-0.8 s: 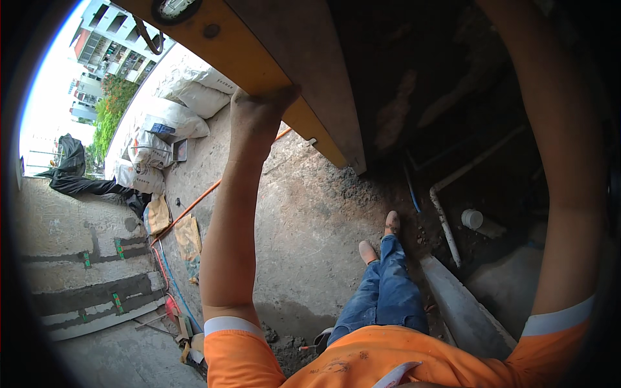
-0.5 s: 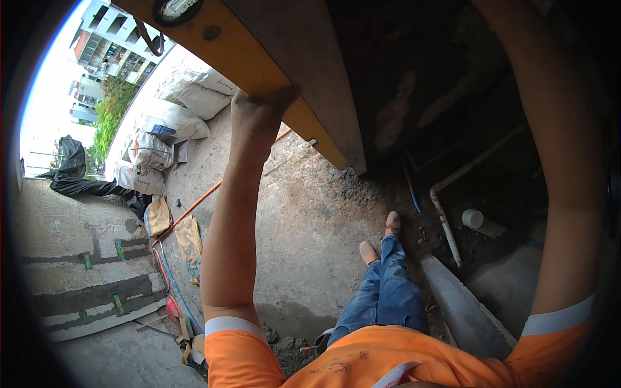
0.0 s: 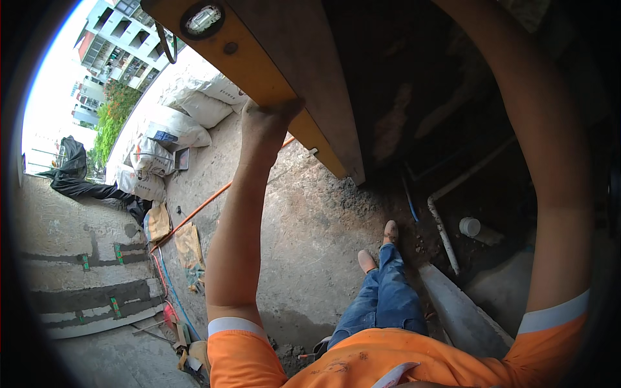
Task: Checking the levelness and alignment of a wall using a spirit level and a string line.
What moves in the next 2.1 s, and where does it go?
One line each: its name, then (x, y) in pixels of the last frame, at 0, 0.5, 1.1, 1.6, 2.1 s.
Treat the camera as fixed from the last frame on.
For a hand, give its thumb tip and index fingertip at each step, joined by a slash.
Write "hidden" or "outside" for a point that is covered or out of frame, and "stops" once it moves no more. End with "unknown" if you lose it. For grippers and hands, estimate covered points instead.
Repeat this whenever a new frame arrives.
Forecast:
yellow spirit level: (272, 91) (272, 92) (271, 93) (266, 105) (108, 54)
left hand: (301, 103)/(290, 96) (300, 103)/(290, 96) (299, 103)/(289, 97) (294, 111)/(285, 100) (81, 72)/(86, 60)
right hand: outside outside outside (290, 4)/outside (268, 219)/(268, 136)

